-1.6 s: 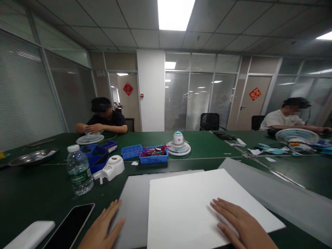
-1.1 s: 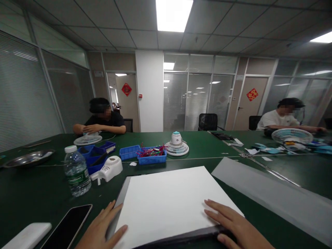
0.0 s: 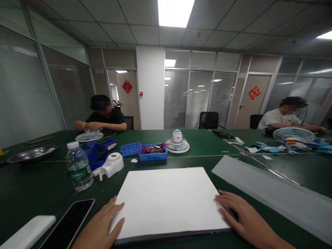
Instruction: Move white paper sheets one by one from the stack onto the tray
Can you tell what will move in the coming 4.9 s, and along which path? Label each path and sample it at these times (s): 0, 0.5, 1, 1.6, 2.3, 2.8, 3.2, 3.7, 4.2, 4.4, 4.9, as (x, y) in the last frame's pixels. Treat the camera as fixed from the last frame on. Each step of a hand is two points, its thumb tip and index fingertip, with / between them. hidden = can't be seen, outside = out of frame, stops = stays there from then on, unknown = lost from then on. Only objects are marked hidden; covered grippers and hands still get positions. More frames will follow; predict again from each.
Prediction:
translucent plastic sheet: (272, 191) (274, 193) (262, 191) (221, 199) (185, 201) (171, 201) (169, 201) stops
left hand: (121, 218)/(122, 204) (120, 221)/(121, 206) (118, 223)/(119, 207) (121, 220)/(121, 205) (124, 219)/(122, 204) (121, 222)/(121, 203) (114, 220)/(122, 204) (116, 219)/(120, 204) (118, 218)/(121, 204) stops
right hand: (222, 210)/(216, 199) (243, 192)/(244, 187) (241, 190)/(239, 186) (226, 202)/(225, 198) (227, 200)/(227, 196) (221, 212)/(214, 194) (221, 210)/(217, 194) (220, 216)/(214, 197) stops

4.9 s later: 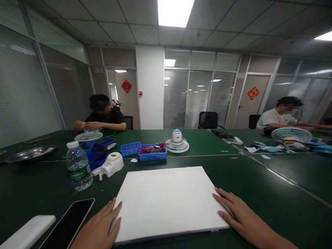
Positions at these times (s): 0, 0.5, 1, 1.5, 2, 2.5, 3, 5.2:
white paper sheet: (168, 200) (168, 200) (168, 200) (168, 200) (168, 200) (168, 200) (170, 199) (279, 205)
translucent plastic sheet: (168, 200) (168, 200) (168, 200) (168, 200) (168, 200) (168, 200) (170, 199) (279, 204)
left hand: (118, 218)/(121, 204) (118, 219)/(121, 204) (118, 219)/(121, 203) (121, 218)/(122, 204) (120, 218)/(121, 204) (122, 218)/(122, 202) (134, 239)/(126, 204) unknown
right hand: (221, 215)/(214, 196) (220, 214)/(213, 196) (220, 214)/(214, 196) (220, 214)/(214, 196) (220, 214)/(213, 196) (220, 214)/(213, 195) (224, 199)/(218, 187) (246, 217)/(238, 198)

